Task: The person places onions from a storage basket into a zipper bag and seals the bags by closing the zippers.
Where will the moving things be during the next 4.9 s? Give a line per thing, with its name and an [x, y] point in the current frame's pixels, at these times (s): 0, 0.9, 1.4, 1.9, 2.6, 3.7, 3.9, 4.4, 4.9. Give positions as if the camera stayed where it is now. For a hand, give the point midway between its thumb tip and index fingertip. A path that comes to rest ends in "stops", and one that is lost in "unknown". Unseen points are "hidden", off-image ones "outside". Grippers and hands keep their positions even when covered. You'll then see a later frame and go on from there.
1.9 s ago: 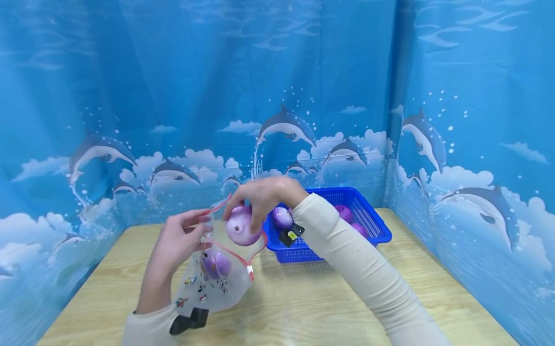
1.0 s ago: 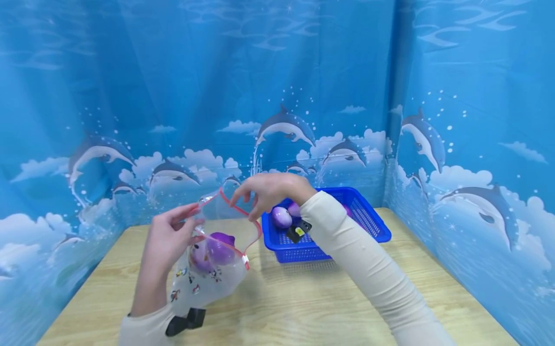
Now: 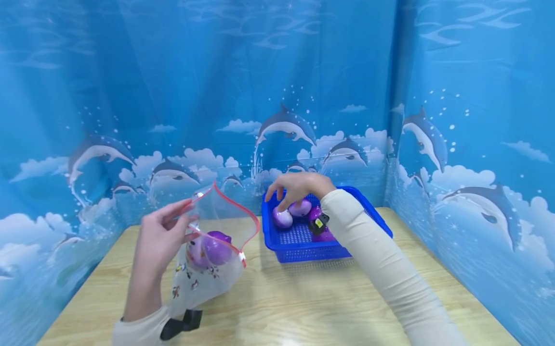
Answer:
pale purple onion: [216, 248] [214, 250] [212, 252] [210, 253] [209, 260] [210, 265] stops
pale purple onion: [300, 207] [300, 207] [297, 206] [298, 205] [299, 201] [282, 186] [279, 187] [270, 191] [256, 200]
right hand: [270, 208] [291, 202] [294, 205] [292, 205] [295, 200] [277, 183] [275, 184] [265, 189] [251, 199]

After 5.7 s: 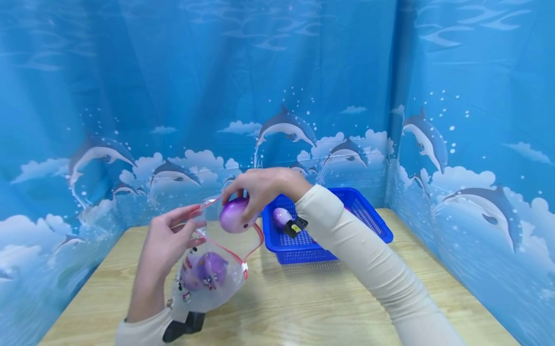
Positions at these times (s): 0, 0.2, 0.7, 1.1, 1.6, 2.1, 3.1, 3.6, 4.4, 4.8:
pale purple onion: [237, 215] [234, 254] [221, 260] stops
left hand: [196, 212] [195, 210] [191, 208] [188, 206] stops
right hand: [230, 215] [229, 212] [244, 205] [258, 202] [276, 205] [283, 209] [279, 212] [278, 217] [283, 220] [285, 212]

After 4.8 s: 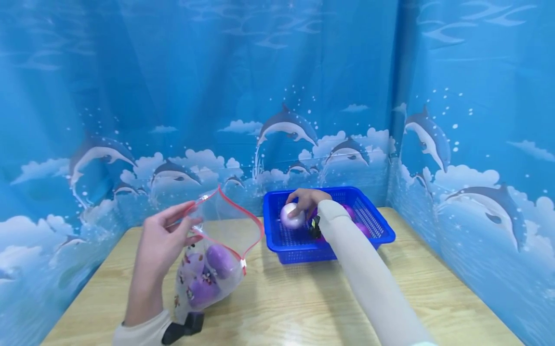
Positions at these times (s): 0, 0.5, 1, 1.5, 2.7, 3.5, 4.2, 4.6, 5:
white and purple onion: [292, 215] [290, 204] [281, 198] [274, 198] [262, 201] [250, 208] [239, 218] [235, 247] [235, 247]
right hand: [286, 212] [282, 201] [274, 194] [265, 194] [252, 197] [239, 205] [228, 216] [231, 209] [245, 206]

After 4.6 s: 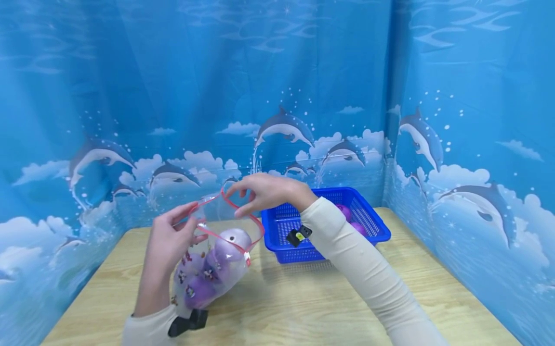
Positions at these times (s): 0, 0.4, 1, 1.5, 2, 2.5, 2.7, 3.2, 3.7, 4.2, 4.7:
right hand: [229, 209] [243, 205] [267, 204] [286, 210] [307, 220] [316, 223] [317, 225] [317, 227] [315, 231] [313, 230] [309, 221]

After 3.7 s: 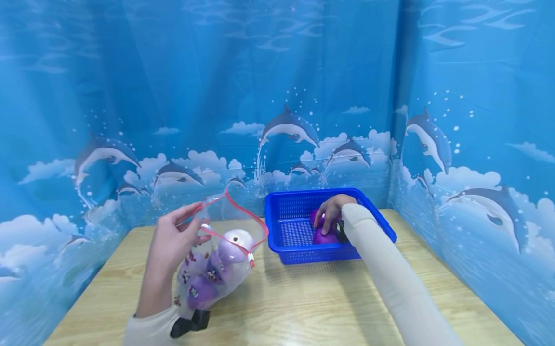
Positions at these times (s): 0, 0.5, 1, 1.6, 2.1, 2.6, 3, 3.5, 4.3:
dark purple onion: [327, 235] [325, 233] [321, 229] [312, 221] [301, 213] [288, 211] [276, 211] [264, 212] [245, 219]
right hand: [319, 232] [317, 231] [313, 223] [304, 214] [293, 207] [280, 205] [269, 205] [256, 207] [236, 215]

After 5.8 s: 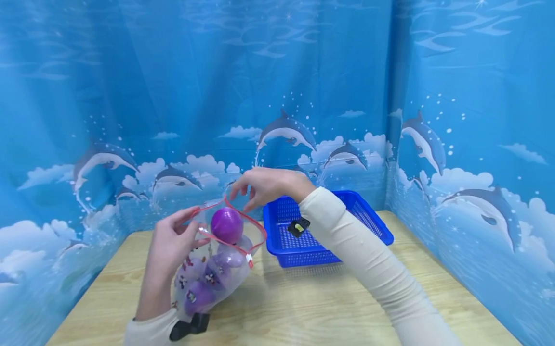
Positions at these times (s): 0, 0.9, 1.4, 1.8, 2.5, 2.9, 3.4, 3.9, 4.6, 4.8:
clear zipper bag with red seal: [216, 260] [214, 260] [214, 260] [215, 259] [223, 255] [229, 248] [231, 243] [234, 245] [214, 248] [214, 250]
white and purple onion: [233, 254] [232, 252] [232, 251] [234, 249] [242, 244] [245, 237] [243, 233] hidden hidden hidden
dark purple onion: [227, 225] [220, 225] [219, 224] [218, 223] [222, 220] [219, 218] [218, 239] [225, 233] hidden hidden
left hand: [197, 213] [193, 212] [192, 211] [192, 210] [195, 207] [194, 206] [197, 207] [200, 209] [196, 200] [194, 201]
right hand: [236, 208] [276, 200] [281, 202] [276, 204] [262, 220] [258, 205] [246, 197] [239, 193] [250, 215] [251, 218]

